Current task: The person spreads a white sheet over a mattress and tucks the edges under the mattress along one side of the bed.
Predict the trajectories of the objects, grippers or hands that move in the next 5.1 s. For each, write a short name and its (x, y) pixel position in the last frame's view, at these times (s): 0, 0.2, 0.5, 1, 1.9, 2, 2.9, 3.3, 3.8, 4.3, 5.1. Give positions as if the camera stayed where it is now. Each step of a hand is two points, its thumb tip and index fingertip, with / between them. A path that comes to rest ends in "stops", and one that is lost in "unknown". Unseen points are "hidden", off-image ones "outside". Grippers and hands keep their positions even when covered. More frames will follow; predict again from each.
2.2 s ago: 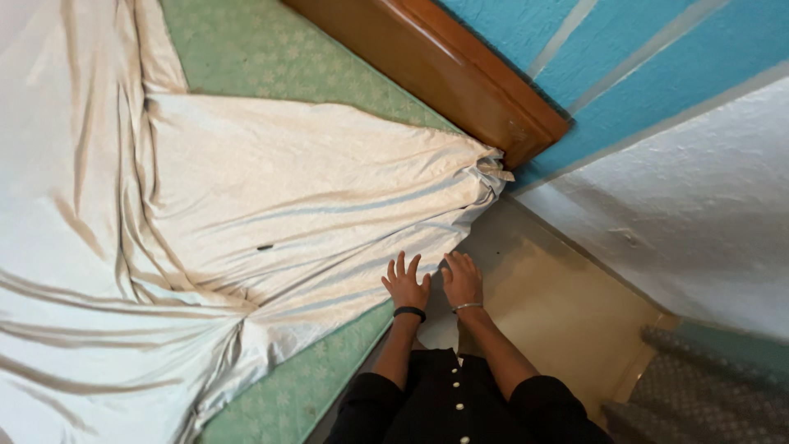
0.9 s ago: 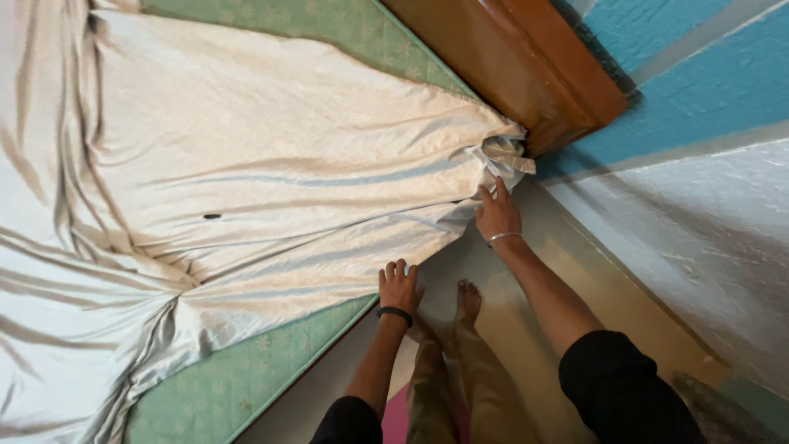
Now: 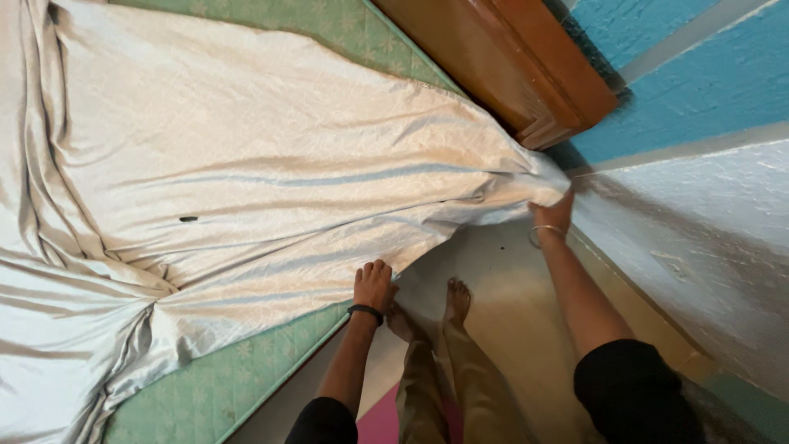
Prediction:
white bed sheet: (179, 197) (174, 195) (165, 207) (141, 221) (94, 211) (97, 204) (127, 194) (116, 201) (104, 198) (117, 216) (112, 239)
left hand: (394, 288)/(388, 273) (385, 281)/(386, 275) (391, 284)/(389, 277) (402, 283)/(396, 282) (321, 316)/(323, 309) (328, 320)/(329, 317) (348, 358)/(349, 345) (283, 344)/(286, 341) (292, 381)/(298, 371) (286, 410)/(293, 389) (233, 417)/(232, 417)
right hand: (526, 201)/(575, 185) (488, 217)/(527, 216) (435, 257)/(436, 265) (417, 266)/(414, 273) (434, 275)/(439, 282) (432, 276)/(433, 287) (371, 322)/(372, 329) (380, 329)/(382, 334) (369, 339)/(368, 342) (326, 374)/(327, 371) (341, 391)/(342, 380)

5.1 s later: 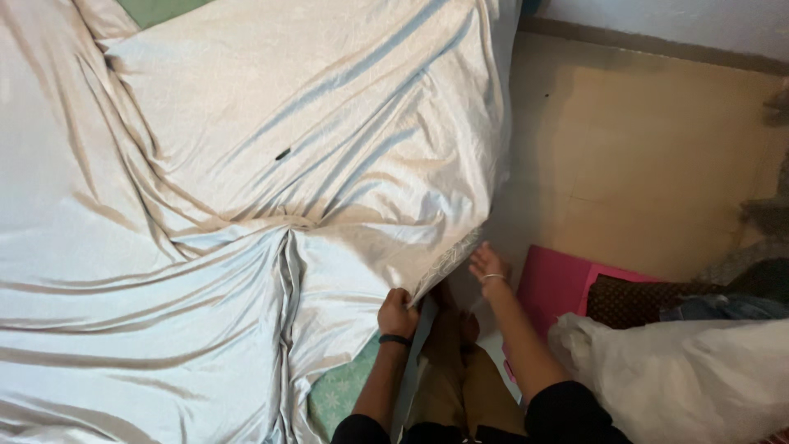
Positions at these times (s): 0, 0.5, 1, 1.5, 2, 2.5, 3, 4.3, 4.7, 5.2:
white bed sheet: (234, 210) (220, 246) (221, 265) (220, 275) (218, 292) (224, 304) (229, 329) (238, 370) (238, 378) (222, 400)
left hand: (408, 303)/(407, 300) (425, 325)/(420, 316) (395, 342)/(396, 332) (400, 367)/(396, 357) (406, 385)/(407, 371) (380, 398)/(381, 387) (442, 413)/(436, 410) outside outside outside
right hand: (488, 238)/(482, 239) (431, 293)/(430, 295) (447, 292)/(447, 292) (439, 307)/(443, 304) (426, 342)/(427, 343) (452, 344)/(453, 345) (437, 377)/(438, 382) (452, 431)/(455, 429) (468, 419)/(471, 418) outside

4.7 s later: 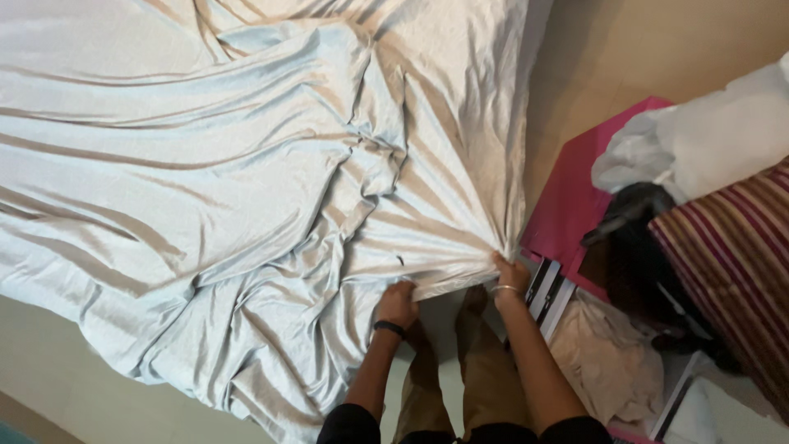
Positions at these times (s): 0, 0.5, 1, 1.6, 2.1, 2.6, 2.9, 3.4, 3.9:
white bed sheet: (271, 173) (239, 208) (237, 229) (231, 279) (238, 301) (229, 324) (212, 331) (196, 374) (142, 442)
left hand: (410, 300)/(413, 288) (446, 348)/(443, 340) (396, 355)/(397, 344) (443, 407)/(432, 400) (413, 408)/(410, 403) outside/(441, 429) (399, 442)/(403, 420) outside outside
right hand: (493, 255)/(495, 259) (449, 306)/(448, 306) (478, 308)/(479, 307) (437, 355)/(440, 364) (492, 359)/(493, 361) (444, 397)/(445, 400) (447, 407)/(445, 404) (476, 424)/(474, 421) outside

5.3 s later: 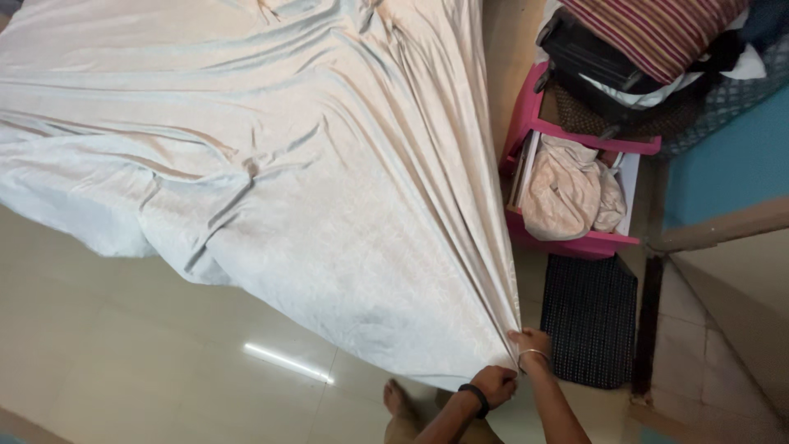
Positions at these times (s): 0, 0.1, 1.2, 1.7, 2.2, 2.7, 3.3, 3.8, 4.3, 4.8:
white bed sheet: (290, 148) (288, 145) (240, 129) stops
left hand: (515, 384)/(512, 387) (515, 390)/(511, 390) (393, 397)/(386, 363) (384, 386)/(374, 352) (374, 380)/(359, 348) (344, 385)/(324, 356) (266, 384)/(245, 358) (237, 386)/(212, 361) (207, 350)/(183, 329) (192, 332)/(166, 315)
right hand: (506, 327)/(511, 328) (512, 334)/(518, 334) (405, 367)/(415, 354) (395, 364)/(406, 348) (376, 359)/(386, 336) (339, 365)/(349, 339) (261, 368)/(266, 346) (223, 368)/(225, 347) (192, 331)/(195, 311) (180, 316)/(183, 297)

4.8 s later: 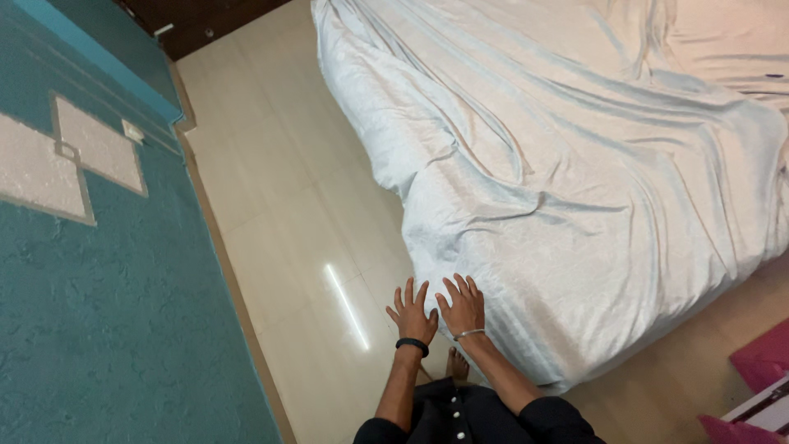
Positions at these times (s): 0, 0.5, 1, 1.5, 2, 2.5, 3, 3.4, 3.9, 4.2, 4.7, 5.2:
left hand: (435, 313)/(426, 284) (415, 278)/(406, 249) (380, 245)/(372, 219) (374, 220)/(365, 196) (366, 185)/(356, 162) (343, 158)/(334, 138) (309, 133)/(301, 113) (299, 128)/(291, 109) (289, 95)/(280, 75) (291, 79)/(282, 60) (290, 69)/(282, 50) (273, 47)/(266, 29)
right hand: (438, 296)/(446, 280) (419, 261)/(426, 246) (383, 229)/(389, 214) (376, 206)/(383, 192) (365, 168)/(370, 156) (343, 144)/(350, 134) (307, 117)/(314, 106) (296, 109)/(303, 99) (282, 70)/(288, 61) (285, 58)/(290, 50) (287, 48)/(293, 41) (270, 27)/(276, 20)

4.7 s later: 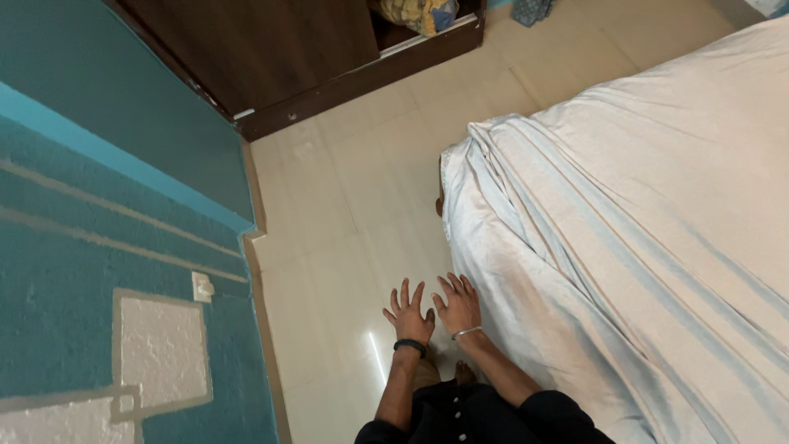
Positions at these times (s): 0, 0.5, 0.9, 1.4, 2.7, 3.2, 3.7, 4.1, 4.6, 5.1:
left hand: (431, 315)/(422, 284) (406, 266)/(399, 238) (394, 247)/(388, 220) (392, 203)/(386, 178) (382, 107)/(383, 83) (386, 94)/(388, 72) (411, 67)/(416, 45) (436, 59)/(445, 38) (461, 49)/(473, 31) (489, 20)/(503, 4)
right hand: (435, 296)/(440, 278) (409, 250)/(416, 234) (397, 231)/(404, 217) (393, 180)/(399, 167) (391, 91)/(400, 81) (395, 77)/(404, 68) (421, 47)/(432, 40) (450, 43)/(462, 36) (474, 36)/(487, 31) (500, 13)/(514, 10)

